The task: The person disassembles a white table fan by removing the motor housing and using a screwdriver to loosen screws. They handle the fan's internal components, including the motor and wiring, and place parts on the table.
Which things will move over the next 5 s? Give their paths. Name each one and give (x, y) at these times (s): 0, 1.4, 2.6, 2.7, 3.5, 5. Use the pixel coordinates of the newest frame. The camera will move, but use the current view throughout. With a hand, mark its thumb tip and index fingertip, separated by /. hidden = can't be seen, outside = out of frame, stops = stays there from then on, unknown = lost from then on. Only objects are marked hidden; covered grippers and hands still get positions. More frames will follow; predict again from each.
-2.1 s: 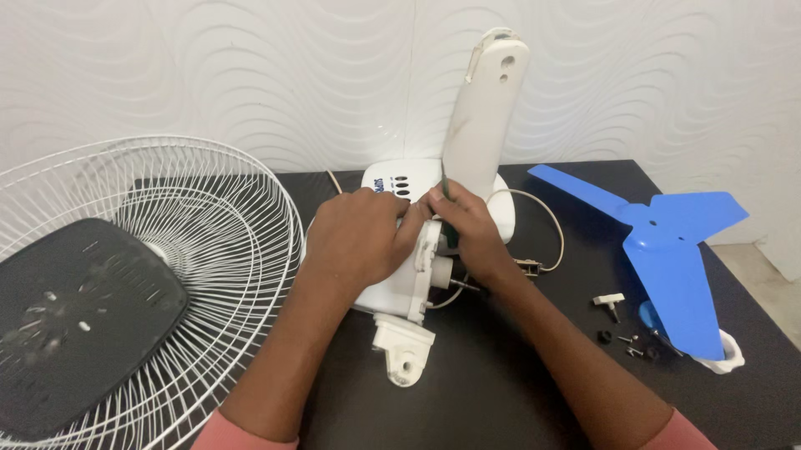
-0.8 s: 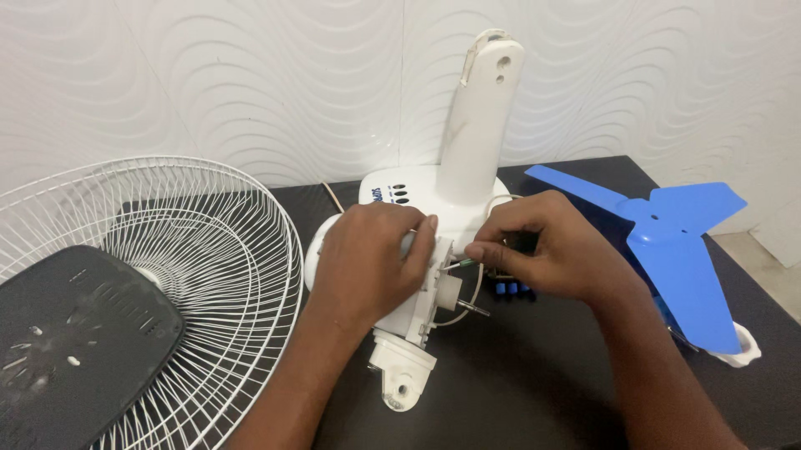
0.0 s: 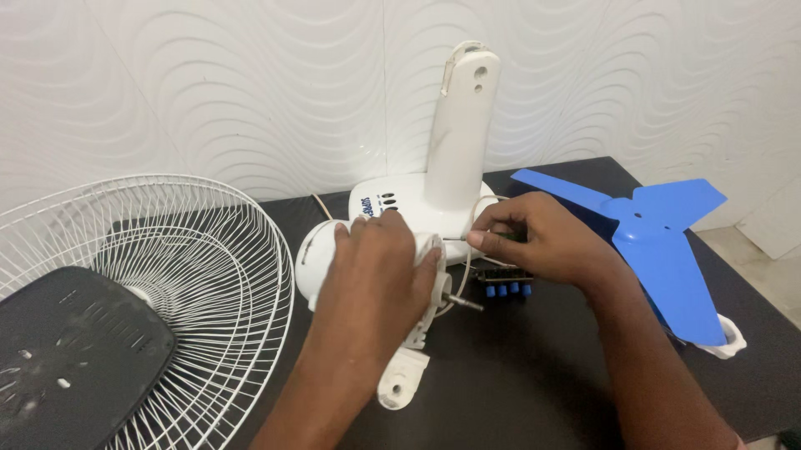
white fan motor housing: (376, 273) (352, 252) (361, 257) stops
green-handled screwdriver: (491, 238) (456, 242) (456, 252) (455, 252) (442, 262) (445, 257)
left hand: (435, 251)/(398, 247) (317, 211)/(317, 246) (329, 220)/(327, 249) (328, 221)/(327, 248) (328, 232)/(332, 224) (311, 230)/(333, 234)
right hand: (468, 240)/(474, 244) (440, 242)/(449, 249) (438, 249)/(446, 254) (438, 250)/(445, 254) (424, 265)/(438, 262) (424, 258)/(439, 260)

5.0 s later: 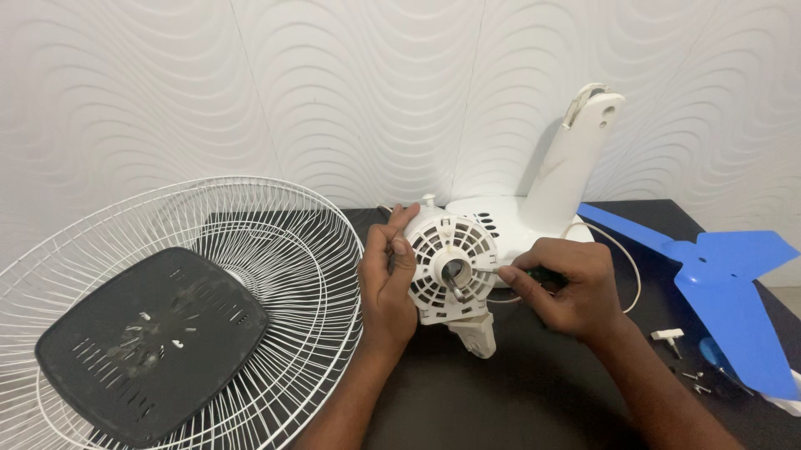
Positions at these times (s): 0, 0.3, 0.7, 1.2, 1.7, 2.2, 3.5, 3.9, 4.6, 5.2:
green-handled screwdriver: (522, 273) (519, 270) (525, 260) (524, 259) (523, 259) (518, 248) (507, 229) (537, 238) (550, 290) (531, 280)
left hand: (401, 235)/(415, 241) (399, 236)/(416, 248) (397, 236)/(415, 249) (419, 237)/(428, 238) (411, 234)/(427, 232) (412, 235)/(425, 237) (408, 231)/(427, 241) (413, 233)/(427, 224) (418, 234)/(428, 228) (413, 235)/(427, 239)
right hand: (501, 272)/(514, 275) (500, 270)/(511, 272) (507, 259)/(510, 255) (506, 261)/(508, 240) (508, 259)/(511, 244) (508, 251)/(511, 234) (493, 233)/(495, 233) (526, 240)/(527, 234) (535, 290)/(546, 282) (530, 287)/(528, 290)

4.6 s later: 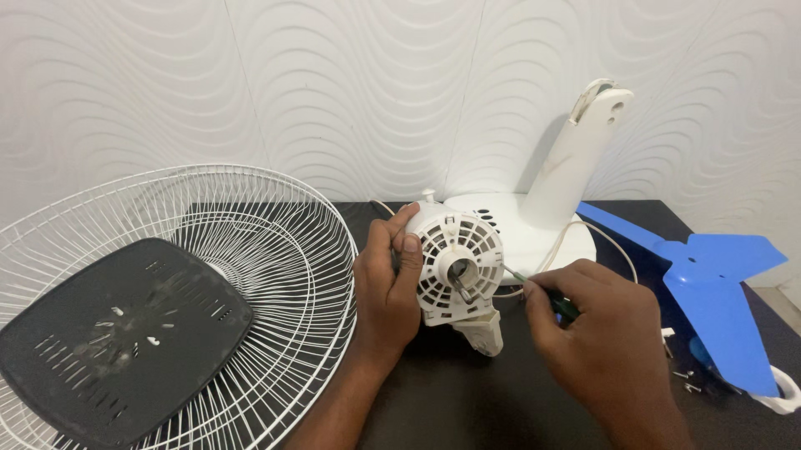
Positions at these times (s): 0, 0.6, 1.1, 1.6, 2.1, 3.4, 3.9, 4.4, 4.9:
green-handled screwdriver: (541, 291) (521, 281) (525, 282) (534, 330) (524, 333) (521, 325) (524, 318) (519, 319) (494, 356)
left hand: (411, 233)/(420, 227) (405, 233)/(419, 238) (397, 232)/(416, 225) (411, 231)/(419, 234) (410, 231)/(421, 228) (401, 231)/(416, 233) (409, 232)/(415, 218) (433, 234)/(416, 217) (437, 233)/(416, 217)
right hand: (526, 291)/(537, 283) (519, 288)/(517, 291) (520, 290)/(518, 280) (524, 333)/(526, 318) (515, 335)/(514, 322) (512, 329)/(512, 318) (513, 322)/(509, 307) (514, 326)/(517, 324) (490, 359)/(493, 347)

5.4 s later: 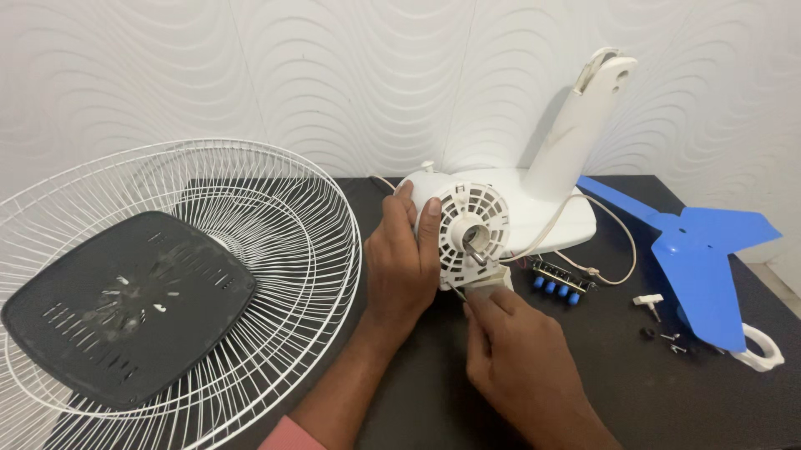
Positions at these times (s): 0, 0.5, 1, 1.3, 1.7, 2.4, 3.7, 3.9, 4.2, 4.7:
white fan motor housing: (456, 230) (455, 228) (453, 226) (451, 228) (449, 222) (431, 230) (441, 226) (440, 225) (439, 227) (453, 233)
green-handled screwdriver: (477, 310) (466, 309) (461, 307) (462, 295) (515, 278) (501, 230) (482, 207) (501, 230) (513, 230) (505, 224)
left hand: (433, 203)/(413, 190) (437, 204)/(416, 191) (423, 200)/(415, 217) (431, 203)/(409, 190) (429, 200)/(407, 185) (416, 193)/(410, 200) (470, 230)/(462, 220) (476, 223)/(459, 227) (473, 221)/(460, 227) (482, 242)/(469, 242)
right hand: (468, 315)/(466, 300) (463, 310)/(457, 319) (454, 312)/(456, 305) (466, 298)/(467, 312) (500, 279)/(505, 288) (474, 222)/(474, 230) (468, 211)/(471, 202) (481, 225)/(493, 227) (505, 215)/(508, 235) (501, 211)/(502, 241)

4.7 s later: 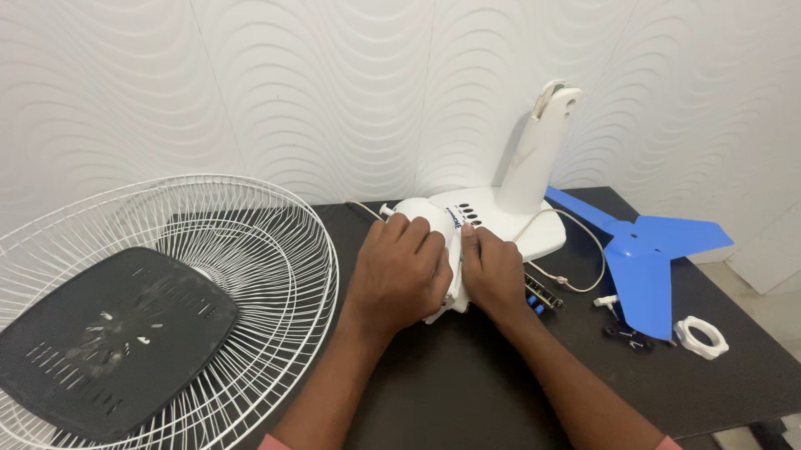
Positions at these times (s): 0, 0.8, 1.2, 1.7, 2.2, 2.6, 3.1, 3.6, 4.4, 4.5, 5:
white fan motor housing: (423, 250) (410, 252) (413, 251) (413, 247) (415, 246) (426, 267) (428, 265) (420, 261) (413, 264) (412, 267) (426, 269)
green-handled screwdriver: (470, 239) (461, 230) (463, 230) (465, 229) (481, 233) (499, 237) (486, 210) (479, 208) (472, 197) (470, 201) (482, 197)
left hand: (446, 257)/(434, 257) (462, 291)/(442, 291) (465, 284)/(444, 293) (465, 278)/(443, 291) (466, 265)/(433, 283) (387, 202)/(394, 261) (433, 251)/(419, 253) (455, 308)/(448, 295) (442, 313)/(432, 308) (441, 314)/(432, 307) (434, 293)/(412, 295)
right hand: (468, 227)/(472, 255) (465, 233)/(468, 234) (468, 219)/(467, 262) (466, 218)/(464, 264) (463, 219)/(463, 257) (453, 243)/(465, 228) (446, 208)/(467, 216) (447, 205)/(473, 213) (438, 196)/(463, 206) (434, 196)/(461, 205) (464, 184)/(467, 200)

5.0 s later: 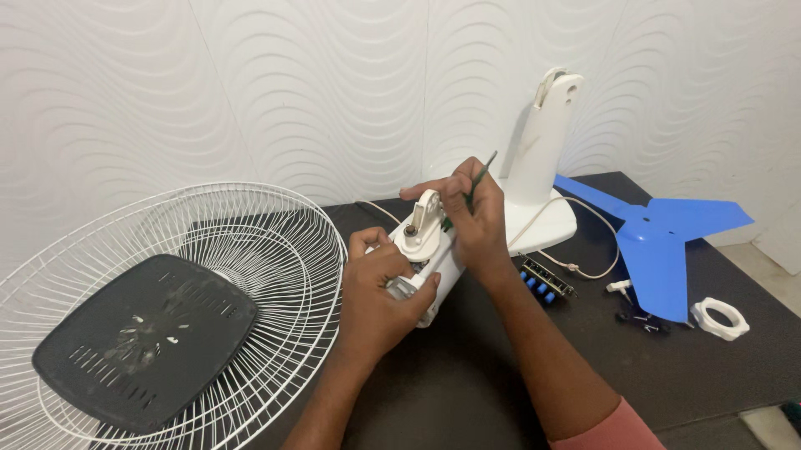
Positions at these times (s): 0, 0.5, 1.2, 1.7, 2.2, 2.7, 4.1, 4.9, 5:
green-handled screwdriver: (473, 186) (487, 180) (465, 183) (470, 181) (472, 181) (472, 177) (482, 228) (507, 226) (512, 219)
left hand: (433, 282)/(412, 285) (430, 283)/(410, 279) (434, 284)/(415, 276) (429, 287)/(406, 285) (419, 273)/(408, 283) (414, 276)/(405, 283) (409, 265)/(387, 269) (406, 251)/(398, 272) (410, 251)/(395, 268)
right hand: (453, 174)/(460, 190) (456, 170)/(465, 186) (441, 188)/(455, 198) (442, 184)/(460, 192) (442, 180)/(459, 192) (444, 172)/(459, 195) (436, 254)/(466, 229) (458, 226)/(486, 221) (464, 223)/(494, 220)

